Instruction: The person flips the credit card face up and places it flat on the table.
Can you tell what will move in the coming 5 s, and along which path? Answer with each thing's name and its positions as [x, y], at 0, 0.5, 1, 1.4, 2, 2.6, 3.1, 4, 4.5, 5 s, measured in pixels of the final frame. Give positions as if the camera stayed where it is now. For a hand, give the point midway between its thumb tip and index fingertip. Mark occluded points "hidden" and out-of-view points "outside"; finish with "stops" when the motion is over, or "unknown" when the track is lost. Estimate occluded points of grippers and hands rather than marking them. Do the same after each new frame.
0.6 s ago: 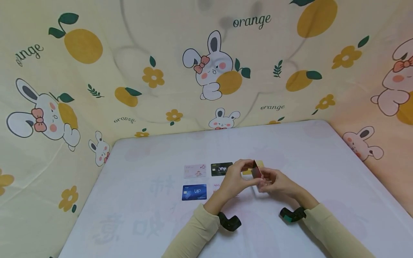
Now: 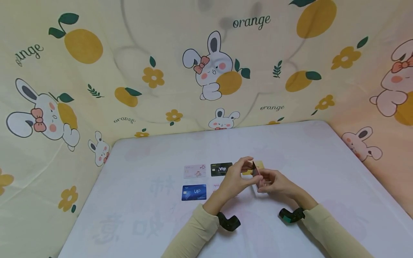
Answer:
red VIP card: [256, 173] [256, 174] [257, 177] [259, 177] [258, 177] [258, 178] [258, 180] [259, 182] [259, 185] [258, 186]
left hand: [262, 167] [261, 168] [260, 169] [260, 171] [257, 174] [254, 179] [252, 180] [252, 184] stops
right hand: [259, 183] [259, 184] [262, 183] [263, 182] [266, 181] [269, 181] [271, 181] [274, 183] stops

